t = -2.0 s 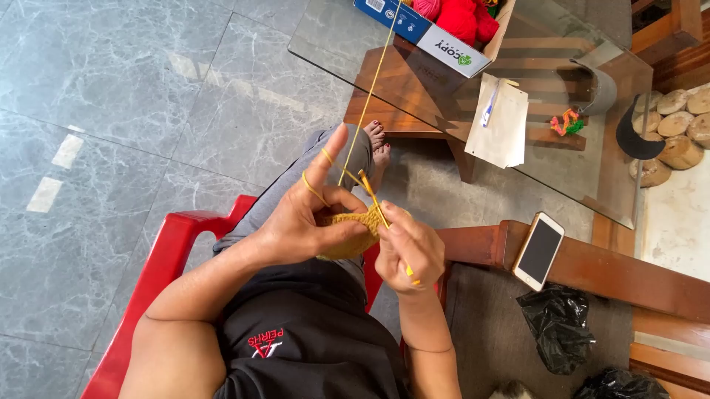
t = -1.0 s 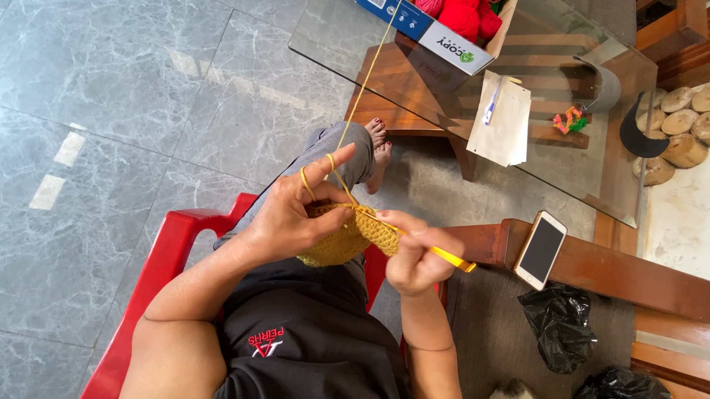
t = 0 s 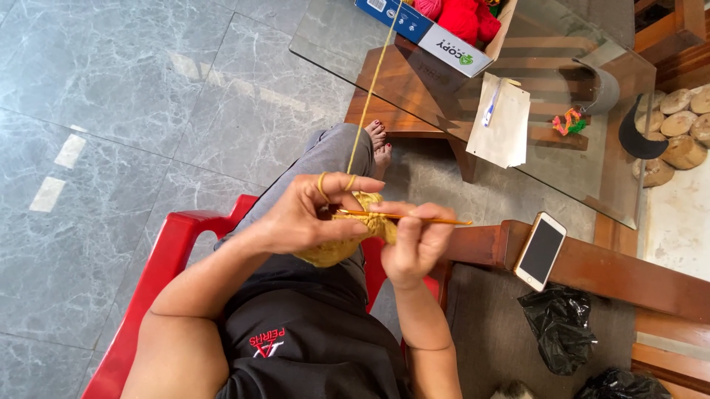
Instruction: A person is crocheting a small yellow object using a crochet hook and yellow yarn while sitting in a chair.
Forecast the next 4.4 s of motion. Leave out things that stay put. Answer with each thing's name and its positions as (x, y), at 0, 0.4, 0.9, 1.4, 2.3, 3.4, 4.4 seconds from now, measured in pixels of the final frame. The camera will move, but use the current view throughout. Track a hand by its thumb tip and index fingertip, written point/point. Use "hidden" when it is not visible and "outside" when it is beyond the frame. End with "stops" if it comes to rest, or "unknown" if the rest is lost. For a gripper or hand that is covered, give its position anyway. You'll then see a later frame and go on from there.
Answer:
yellow crocheted piece: (342, 242) (347, 247) (359, 237) (349, 234) (345, 237) (358, 238) (343, 242)
gold crochet hook: (404, 217) (420, 231) (410, 231) (378, 206) (380, 219) (409, 211) (420, 215)
left hand: (370, 232)/(382, 188) (327, 227)/(314, 240) (376, 215)/(335, 123) (367, 216)/(344, 127) (374, 230)/(365, 140) (357, 250)/(370, 176) (352, 220)/(361, 162)
right hand: (413, 219)/(417, 218) (439, 222)/(439, 222) (409, 238)/(426, 234) (396, 240)/(394, 221) (372, 231)/(380, 231) (429, 208)/(432, 208) (431, 216)/(438, 215)

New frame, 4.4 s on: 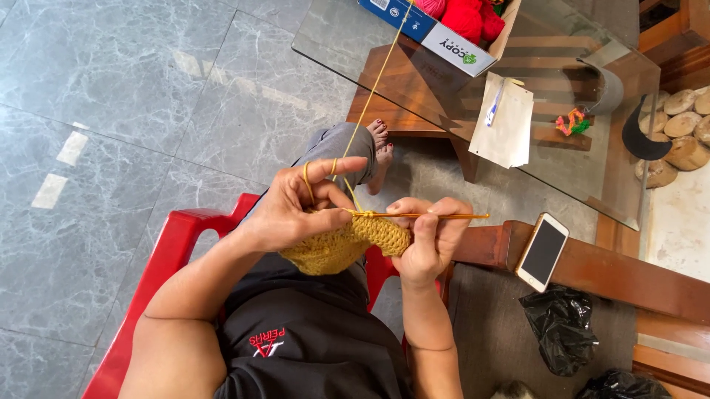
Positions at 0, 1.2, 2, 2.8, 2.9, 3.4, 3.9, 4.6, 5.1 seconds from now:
yellow crocheted piece: (344, 242) (346, 238) (358, 243) (338, 236) (344, 236) (356, 244) (348, 237) (339, 244) (332, 258)
gold crochet hook: (422, 215) (410, 223) (414, 228) (426, 231) (421, 223) (386, 224) (410, 241) (412, 251) (427, 254)
left hand: (354, 219)/(363, 161) (366, 222)/(374, 189) (344, 271)/(378, 168) (354, 213)/(364, 176) (365, 219)/(370, 169) (384, 223)/(373, 148) (362, 224)/(385, 172) (362, 223)/(382, 173) (343, 239)/(373, 211)
right hand: (433, 216)/(441, 215) (415, 225)/(423, 226) (424, 228)/(427, 224) (436, 233)/(440, 233) (429, 227)/(435, 225) (376, 228)/(385, 231) (408, 249)/(413, 245) (409, 263)/(414, 256) (445, 264)/(438, 258)

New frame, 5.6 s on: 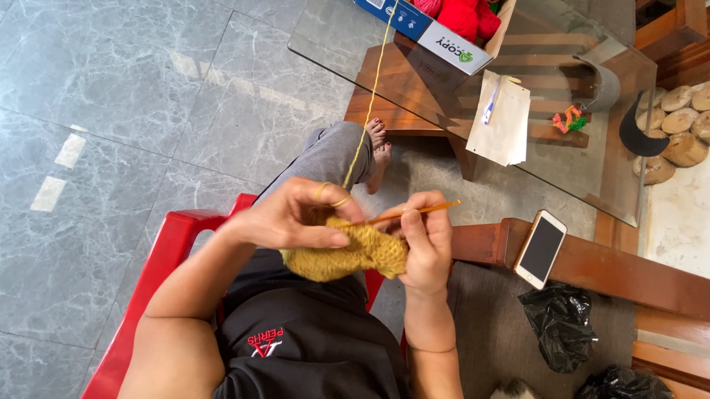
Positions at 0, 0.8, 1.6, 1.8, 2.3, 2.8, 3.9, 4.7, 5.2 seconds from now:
yellow crocheted piece: (344, 255) (354, 261) (362, 226) (339, 231) (333, 238) (347, 229) (343, 241) (333, 236) (319, 243)
gold crochet hook: (399, 215) (410, 241) (390, 209) (402, 215) (410, 215) (373, 227) (371, 210) (386, 220) (411, 248)
left hand: (353, 254)/(366, 230) (351, 208)/(341, 220) (363, 216)/(360, 147) (355, 225)/(363, 151) (344, 219)/(360, 176) (354, 205)/(356, 151) (366, 217)/(331, 130) (363, 215)/(346, 133) (333, 223)/(356, 162)
right hand: (411, 209)/(409, 211) (426, 233)/(425, 229) (387, 226)/(384, 224) (405, 218)/(401, 219) (430, 215)/(418, 214) (363, 236)/(366, 231) (369, 221)/(369, 216) (383, 224)/(385, 221) (408, 257)/(405, 249)

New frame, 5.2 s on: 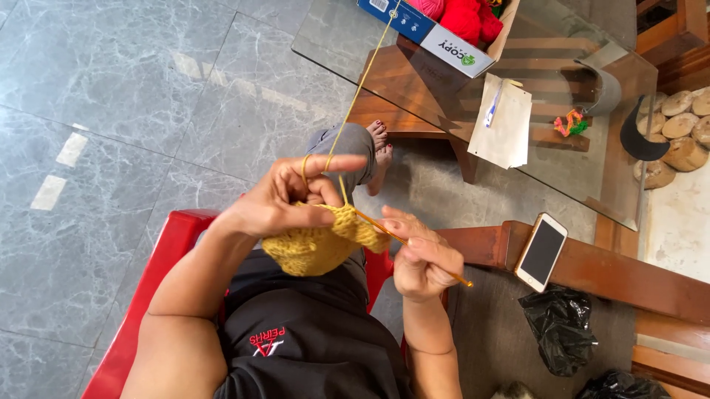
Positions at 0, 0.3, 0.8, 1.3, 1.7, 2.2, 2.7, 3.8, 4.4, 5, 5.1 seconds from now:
yellow crocheted piece: (322, 242) (313, 244) (337, 243) (348, 226) (327, 246) (332, 239) (338, 250) (345, 252) (339, 232) (335, 248) (340, 242)
gold crochet hook: (413, 247) (412, 244) (395, 215) (378, 212) (408, 213) (405, 247) (399, 229) (423, 221) (382, 212) (385, 213) (374, 200)
left hand: (336, 222)/(360, 161) (322, 226)/(357, 185) (378, 235)/(373, 155) (353, 224)/(362, 153) (345, 232)/(367, 197) (347, 215)/(359, 187) (348, 224)/(325, 203) (368, 235)/(351, 125) (368, 215)/(324, 117) (372, 220)/(345, 132) (372, 213)/(345, 124)
right hand: (410, 256)/(407, 249) (421, 250)/(416, 246) (402, 219)/(397, 215) (382, 232)/(373, 228) (426, 213)/(418, 211) (389, 237)/(386, 248) (404, 236)/(399, 238) (443, 221)/(436, 219) (383, 222)/(381, 218) (372, 211)/(376, 213) (374, 215)/(372, 217)

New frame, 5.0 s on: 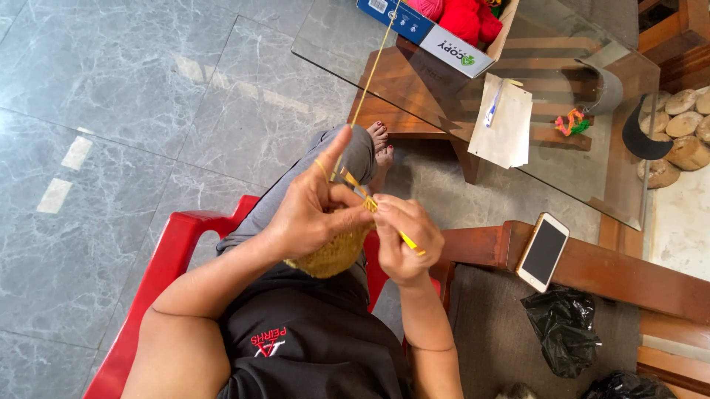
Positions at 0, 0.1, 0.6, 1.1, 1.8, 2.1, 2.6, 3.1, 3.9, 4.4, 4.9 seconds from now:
yellow crocheted piece: (335, 248) (340, 242) (321, 233) (336, 230) (337, 234) (338, 231) (341, 242) (344, 229) (331, 236) stops
gold crochet hook: (384, 213) (373, 200) (419, 230) (409, 227) (406, 203) (409, 218) (418, 217) (378, 197) (380, 213) (403, 199) (413, 216)
left hand: (372, 220)/(344, 133) (371, 213)/(344, 125) (342, 213)/(350, 149) (360, 211)/(361, 156) (347, 188)/(357, 172) (331, 170)/(319, 181) (349, 227)/(355, 122) (361, 213)/(321, 116) (359, 214)/(331, 117) (357, 214)/(359, 137) (348, 201)/(348, 138)
right hand: (372, 211)/(375, 213) (373, 215)/(371, 217) (422, 233)/(420, 228) (410, 231)/(411, 226) (415, 207)/(410, 204) (420, 221)/(414, 218) (432, 219)/(422, 216) (373, 209)/(377, 213) (372, 212)/(376, 220) (425, 195)/(426, 194) (414, 218)/(421, 217)

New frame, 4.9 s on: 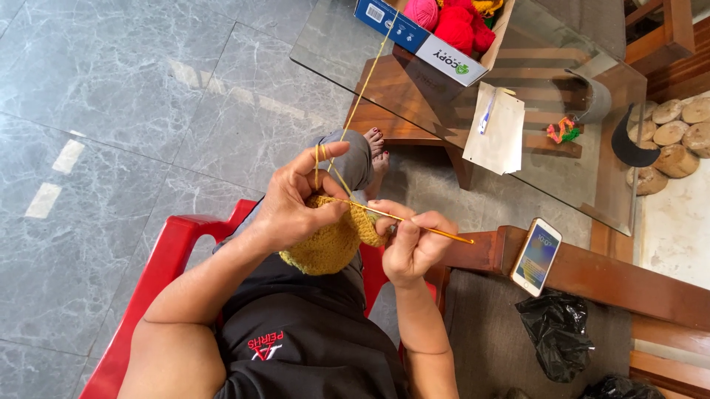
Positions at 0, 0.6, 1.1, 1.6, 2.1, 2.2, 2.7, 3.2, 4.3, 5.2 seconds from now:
yellow crocheted piece: (331, 239) (332, 247) (335, 226) (292, 256) (266, 250) (270, 251) (276, 244) (316, 233) (366, 251) (370, 249)
gold crochet hook: (410, 222) (402, 201) (387, 232) (300, 223) (302, 235) (307, 233) (337, 208) (348, 203) (374, 234) (389, 233)
left hand: (345, 207)/(346, 145) (354, 231)/(364, 162) (336, 194)/(314, 131) (262, 231)/(246, 153) (223, 223)/(222, 156) (231, 219)/(231, 155) (219, 225)/(222, 166) (290, 204)/(276, 138) unknown
right hand: (411, 224)/(418, 223) (409, 197)/(412, 196) (375, 230)/(362, 230) (300, 231)/(302, 231) (300, 247)/(292, 242) (306, 247)/(299, 239) (334, 211)/(323, 224) (348, 212)/(350, 206) (359, 258)/(359, 249) (388, 236)/(387, 232)

